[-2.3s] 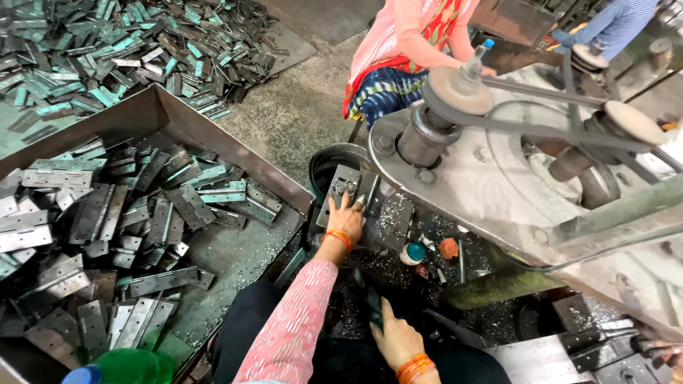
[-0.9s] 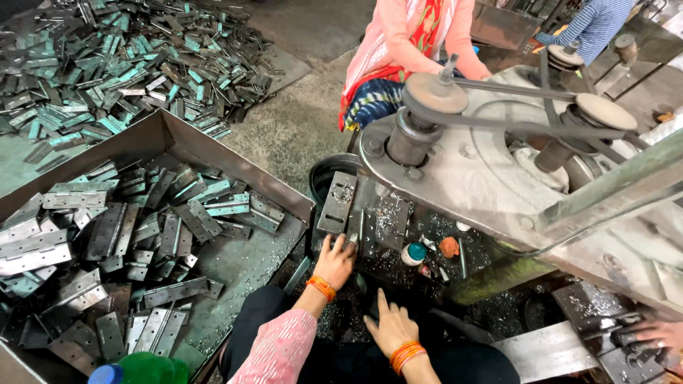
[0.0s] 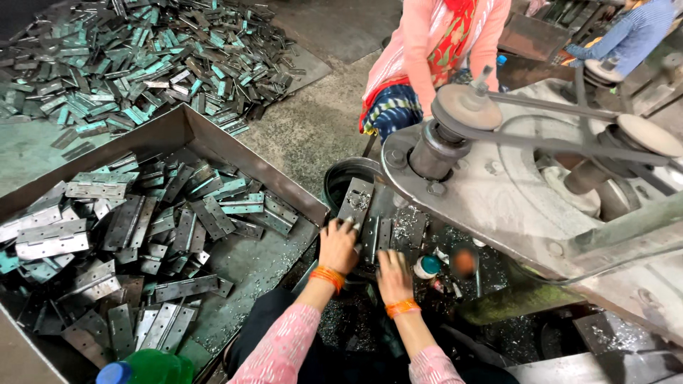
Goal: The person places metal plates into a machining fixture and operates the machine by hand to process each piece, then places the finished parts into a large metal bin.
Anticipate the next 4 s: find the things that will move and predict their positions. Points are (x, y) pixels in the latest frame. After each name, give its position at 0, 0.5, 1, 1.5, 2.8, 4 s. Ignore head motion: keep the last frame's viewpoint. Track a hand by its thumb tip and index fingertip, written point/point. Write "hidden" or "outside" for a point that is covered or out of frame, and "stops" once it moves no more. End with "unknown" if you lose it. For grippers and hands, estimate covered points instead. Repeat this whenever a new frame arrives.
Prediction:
metal lever with dark wrapped grip: (372, 298) (379, 322) (380, 308) (375, 325) (372, 330) (381, 317)
steel hinge plate: (370, 237) (370, 223) (369, 221) (368, 220) (370, 220) (371, 209)
left hand: (357, 248)/(356, 226) (361, 257)/(363, 244) (365, 252)/(364, 240) (361, 252)/(361, 244) (363, 251)/(364, 242) (366, 244)/(366, 232)
right hand: (381, 270)/(382, 251) (376, 355)/(395, 326) (380, 334)/(395, 312) (375, 353)/(391, 327) (367, 364)/(387, 335) (380, 346)/(395, 315)

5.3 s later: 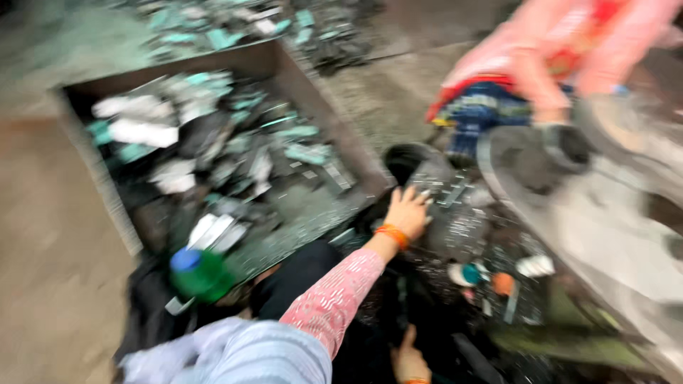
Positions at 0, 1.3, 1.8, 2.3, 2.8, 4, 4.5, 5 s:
metal lever with dark wrapped grip: (401, 309) (413, 304) (410, 305) (414, 311) (408, 317) (397, 320) (392, 321) (412, 312)
dark steel hinge plate: (243, 210) (296, 222) (363, 198) (462, 215) (456, 217) (448, 213) (453, 204) (452, 200)
left hand: (423, 222)/(423, 205) (295, 222)/(295, 206) (341, 204)/(347, 184) (425, 243)/(427, 231) (411, 250)/(417, 241) (420, 236)/(423, 228) (429, 227)/(430, 221) (430, 225)/(430, 216)
right hand: (388, 345)/(417, 320) (412, 336)/(430, 311) (406, 335)/(425, 312) (407, 339)/(427, 314) (400, 346)/(422, 325) (387, 350)/(414, 325) (377, 353)/(405, 330) (406, 337)/(427, 313)

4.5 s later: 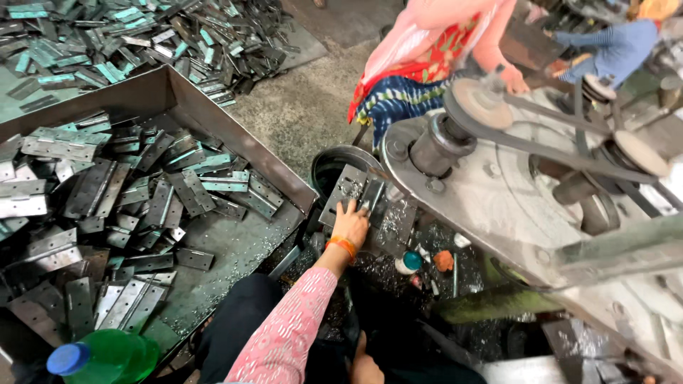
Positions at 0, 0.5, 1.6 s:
metal lever with dark wrapped grip: (352, 323) (365, 310) (347, 327)
right hand: (343, 360)/(366, 328) (364, 336)/(380, 307) (343, 363)/(364, 332)

